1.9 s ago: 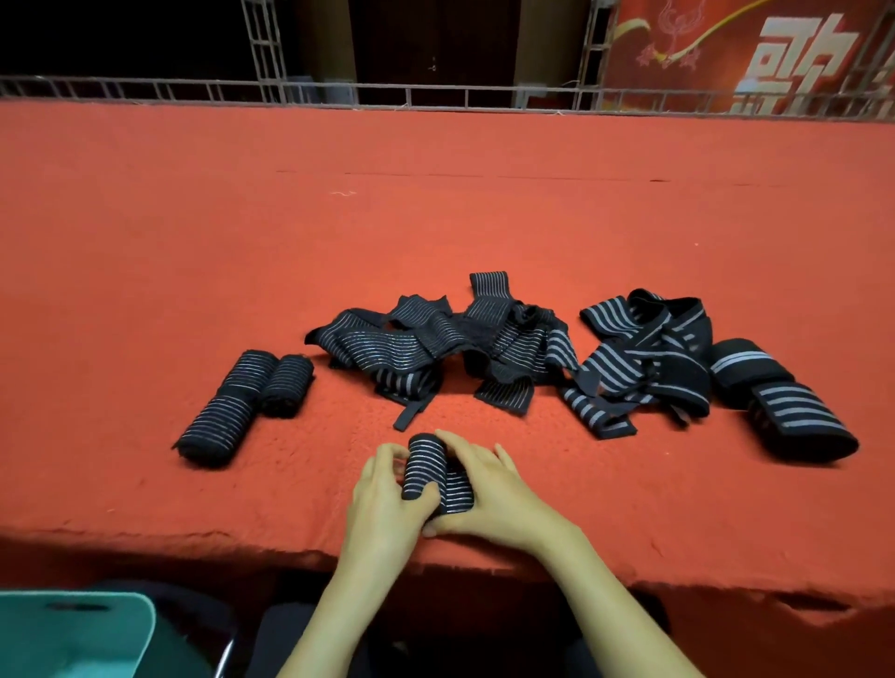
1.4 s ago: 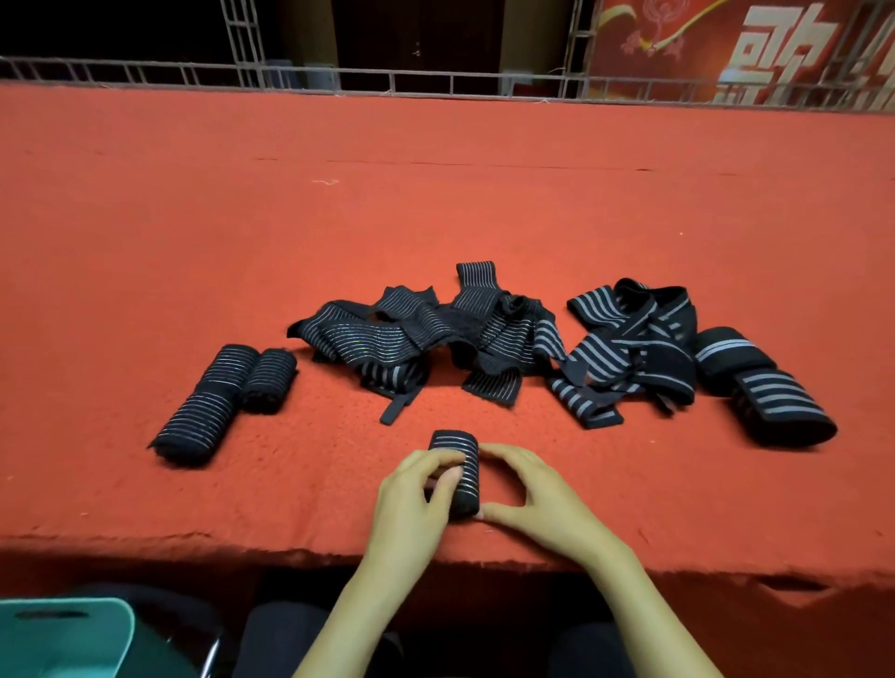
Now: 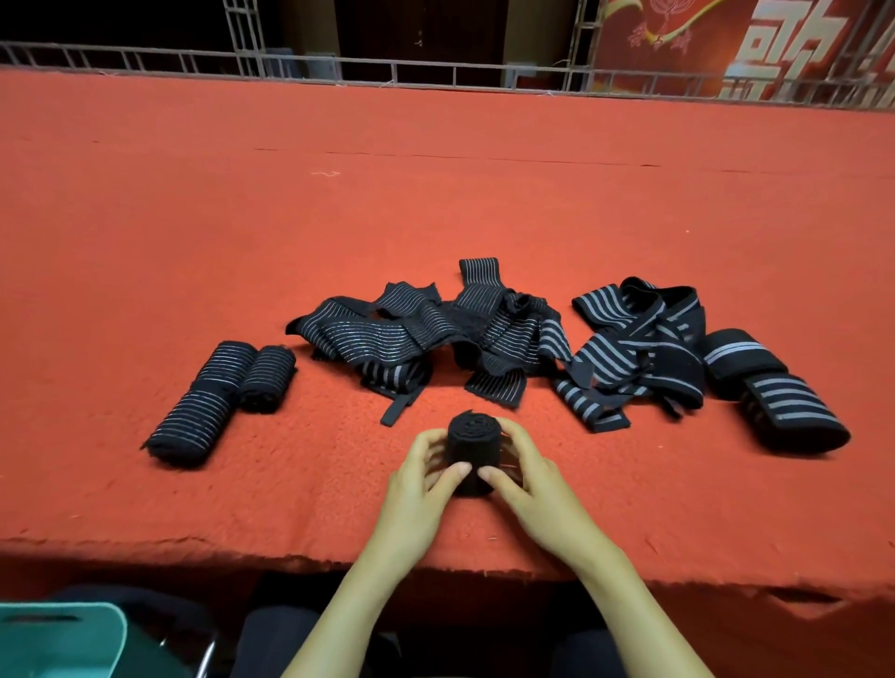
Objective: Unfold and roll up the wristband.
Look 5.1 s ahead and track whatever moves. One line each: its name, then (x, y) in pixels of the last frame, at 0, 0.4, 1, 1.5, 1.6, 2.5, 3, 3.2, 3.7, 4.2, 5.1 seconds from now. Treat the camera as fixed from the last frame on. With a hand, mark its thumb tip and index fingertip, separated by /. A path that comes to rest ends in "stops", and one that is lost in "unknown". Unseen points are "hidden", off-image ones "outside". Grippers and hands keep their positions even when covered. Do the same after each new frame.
rolled black pinstriped wristband: (474, 450) (337, 432) (253, 426) (238, 425) stops
black pinstriped wristband with velcro end: (445, 326) (445, 326) (445, 326) (445, 326) (445, 326) (445, 326) (421, 338) (416, 339) (427, 347) (499, 318) (468, 347)
left hand: (463, 466)/(457, 434) (336, 432)/(317, 407) (232, 437)/(228, 420) (233, 462)/(235, 429) (233, 463)/(238, 430) (432, 376)/(428, 344) (411, 365)/(405, 348) (411, 367)/(406, 360) (414, 377)/(414, 380) (416, 388)/(419, 370) (425, 339)/(434, 332)
right hand: (483, 471)/(479, 421) (341, 443)/(360, 391) (257, 433)/(273, 401) (266, 445)/(248, 405) (271, 450)/(252, 406) (492, 377)/(494, 343) (416, 357)/(421, 328) (418, 355)/(423, 343) (430, 365)/(439, 358) (545, 317)/(543, 323) (496, 384)/(503, 379)

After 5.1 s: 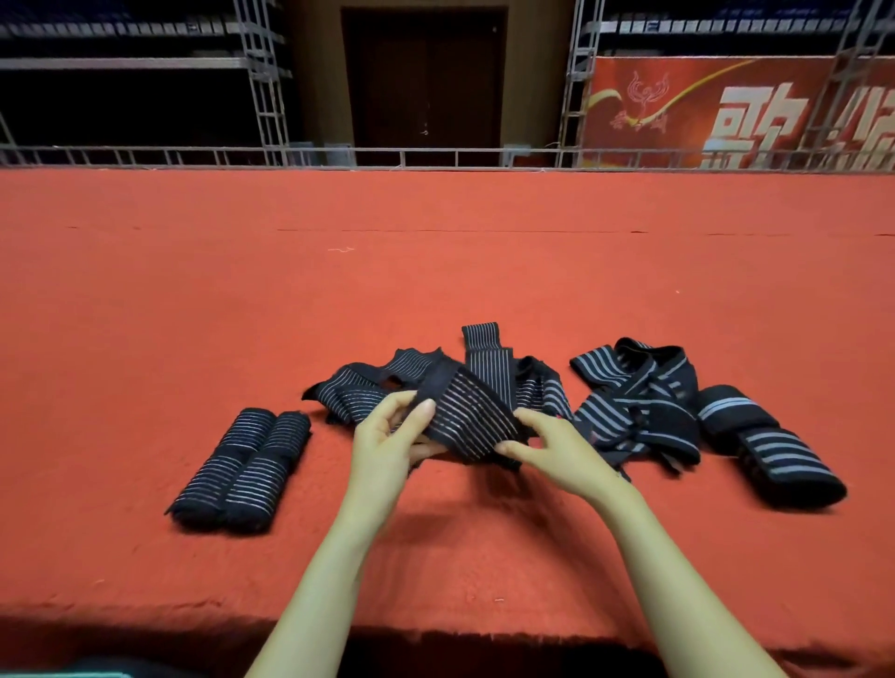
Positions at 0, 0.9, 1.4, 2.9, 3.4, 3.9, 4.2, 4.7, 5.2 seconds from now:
black pinstriped wristband with velcro end: (468, 411) (504, 527) (503, 547) (520, 563) stops
black pinstriped wristband with middle patch: (361, 400) (361, 400) (361, 400) (400, 397) (418, 401) (438, 413) (430, 448) (461, 545) (477, 553)
black thin-striped wristband: (411, 365) (411, 365) (411, 365) (411, 357) (394, 373) stops
left hand: (429, 405)/(437, 398) (345, 519)/(336, 513) (440, 544)/(439, 526) (397, 402)/(372, 364) (350, 386)/(346, 391) (437, 418)/(442, 405) (385, 423)/(387, 417) (343, 495)/(360, 475) (362, 534)/(367, 502)
right hand: (497, 445)/(504, 440) (592, 499)/(606, 481) (548, 527)/(550, 514) (413, 410)/(406, 408) (437, 398)/(432, 396) (454, 408)/(448, 405) (475, 478)/(482, 465) (530, 548)/(546, 548) (586, 498)/(604, 473)

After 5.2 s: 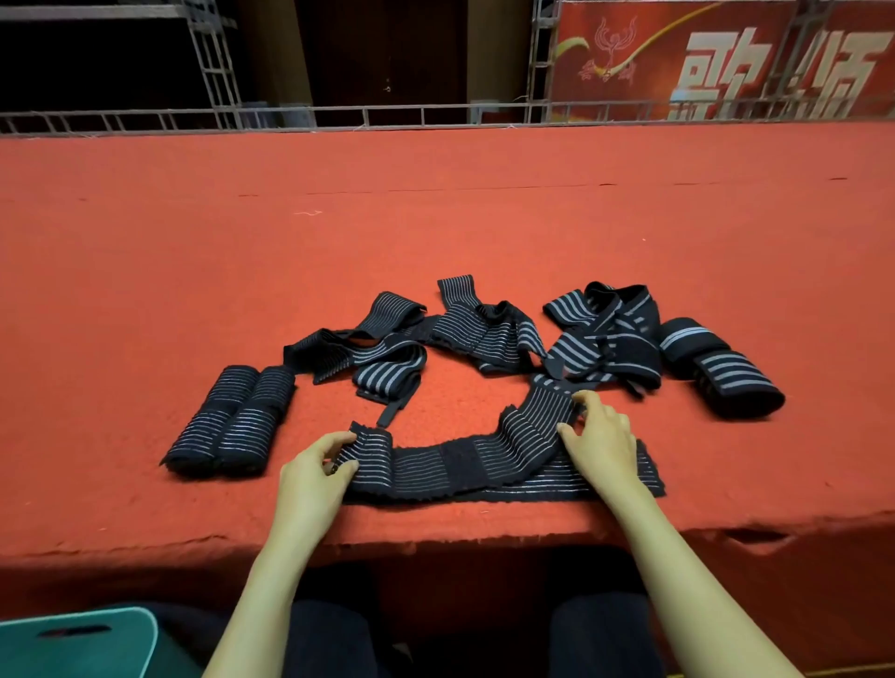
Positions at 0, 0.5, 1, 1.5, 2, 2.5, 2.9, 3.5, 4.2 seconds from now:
black pinstriped wristband with middle patch: (463, 464) (468, 454) (474, 468) (477, 464) (486, 457) (493, 456) (492, 457) (470, 456) (499, 453)
left hand: (355, 465)/(358, 437) (335, 457)/(342, 427) (342, 467)/(344, 429) (350, 478)/(341, 436) (362, 478)/(353, 442) (351, 477)/(348, 455) (353, 470)/(334, 456) (335, 454)/(327, 445) (355, 467)/(351, 461)
right hand: (560, 422)/(576, 399) (605, 418)/(609, 394) (629, 475)/(651, 453) (634, 444)/(647, 425) (594, 461)/(604, 439) (400, 493)/(396, 448) (400, 494)/(395, 452) (376, 482)/(363, 456) (424, 481)/(418, 452)

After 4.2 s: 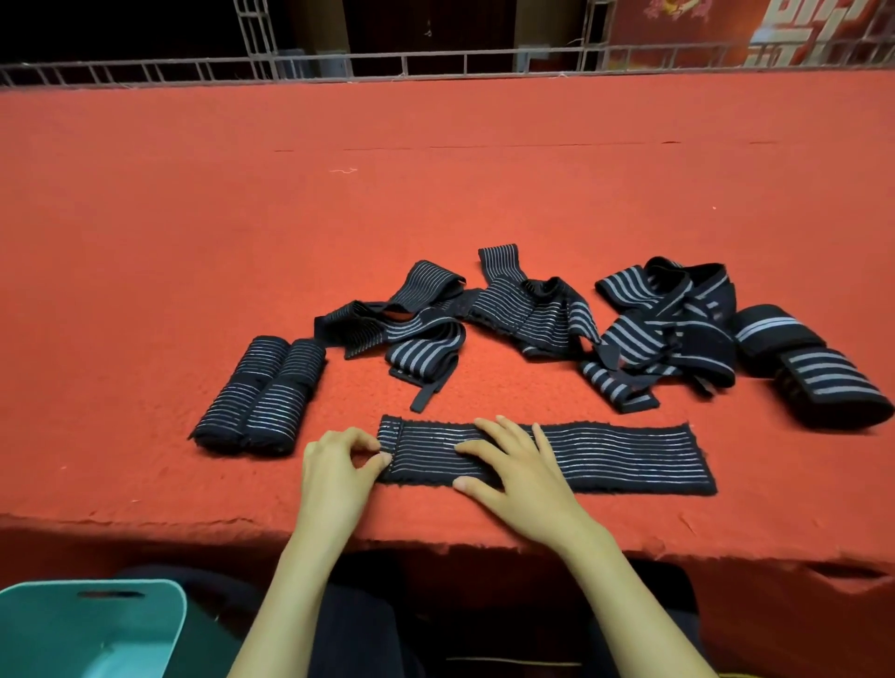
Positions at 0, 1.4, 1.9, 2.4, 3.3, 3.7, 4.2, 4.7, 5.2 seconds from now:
black pinstriped wristband with middle patch: (545, 454) (561, 454) (559, 456) (569, 454) (522, 454) (517, 457) (510, 459) (468, 459) (484, 458)
left hand: (386, 454)/(381, 449) (430, 452)/(427, 418) (432, 470)/(431, 436) (441, 461)/(450, 436) (473, 453)/(461, 422) (485, 470)/(479, 428) (475, 449)/(473, 427) (417, 454)/(424, 425) (440, 460)/(455, 443)
right hand: (460, 480)/(453, 443) (467, 474)/(458, 462) (462, 473)/(459, 460) (474, 477)/(471, 457) (532, 481)/(517, 457) (487, 480)/(490, 434) (494, 481)/(490, 444) (463, 482)/(454, 441) (501, 488)/(490, 448)

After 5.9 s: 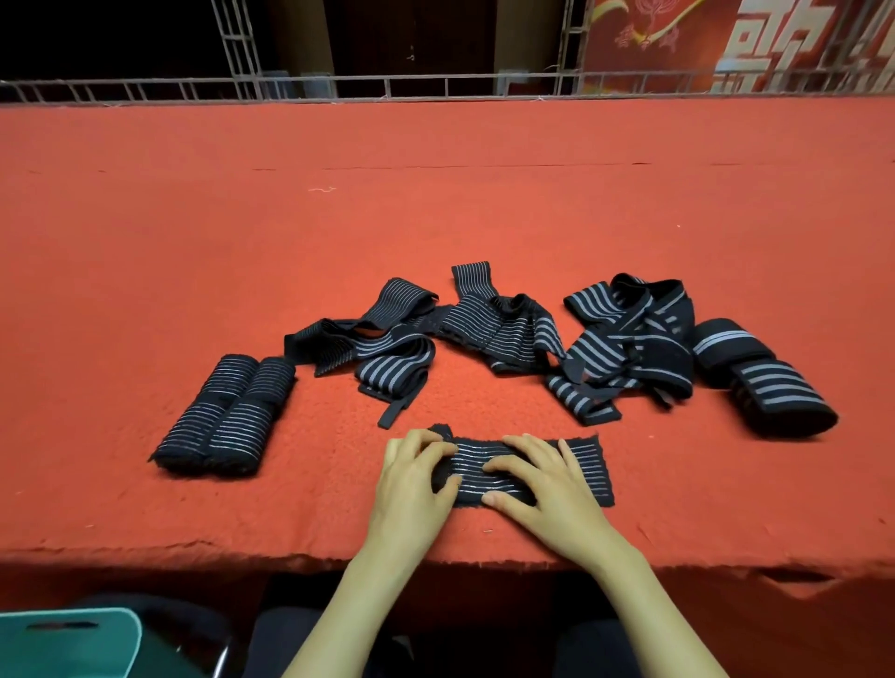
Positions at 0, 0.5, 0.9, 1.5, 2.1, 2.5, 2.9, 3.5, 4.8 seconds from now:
black pinstriped wristband with middle patch: (471, 470) (468, 469) (454, 465) (438, 467) (440, 468) (466, 456) (487, 469) (517, 452) (483, 431)
left hand: (457, 475)/(456, 449) (458, 480)/(439, 452) (446, 467)/(429, 441) (440, 475)/(429, 457) (435, 475)/(415, 451) (472, 470)/(458, 440) (483, 467)/(497, 454) (539, 476)/(517, 435) (474, 434)/(466, 385)
right hand: (484, 498)/(482, 465) (489, 497)/(484, 464) (469, 503)/(459, 462) (457, 499)/(461, 462) (470, 499)/(475, 461) (481, 498)/(478, 457) (507, 497)/(502, 459) (548, 454)/(542, 440) (488, 449)/(489, 383)

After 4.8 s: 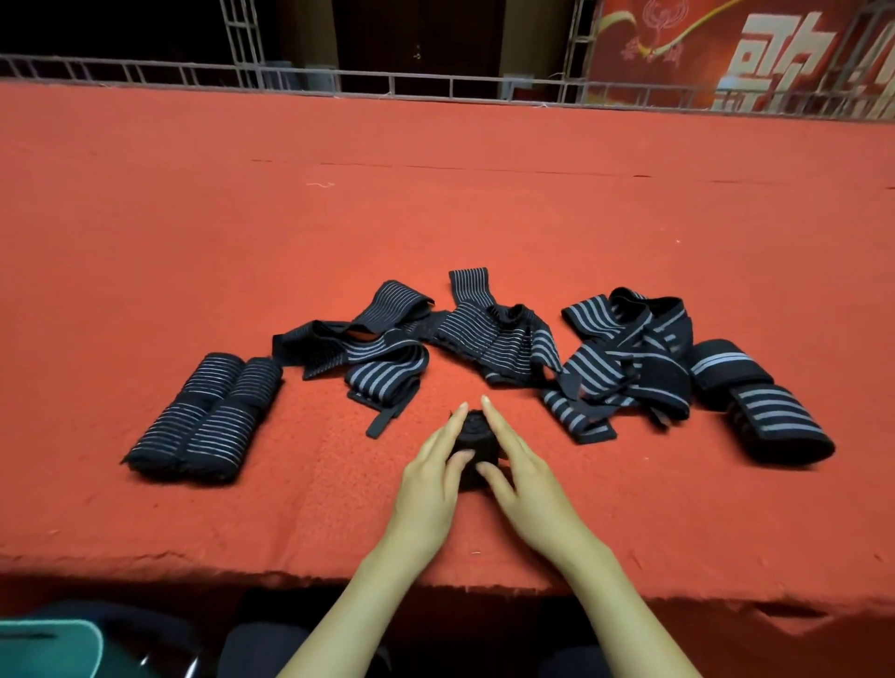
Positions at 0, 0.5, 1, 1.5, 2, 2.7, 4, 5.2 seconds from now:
black pinstriped wristband with middle patch: (475, 446) (417, 421) (231, 358) (214, 362) stops
black thin-striped wristband: (373, 316) (373, 316) (373, 316) (373, 316) (373, 316) (373, 317) (339, 317) (377, 359)
left hand: (466, 450)/(460, 398) (400, 430)/(393, 397) (202, 363)/(203, 349) (202, 366)/(202, 358) (306, 375)/(306, 353) (331, 336)/(330, 341) (303, 299)/(307, 302) (316, 361)/(320, 357)
right hand: (480, 465)/(483, 397) (422, 432)/(428, 403) (230, 363)/(251, 340) (226, 368)/(227, 351) (339, 376)/(334, 353) (372, 360)/(374, 357) (356, 329)/(345, 314) (418, 348)/(426, 349)

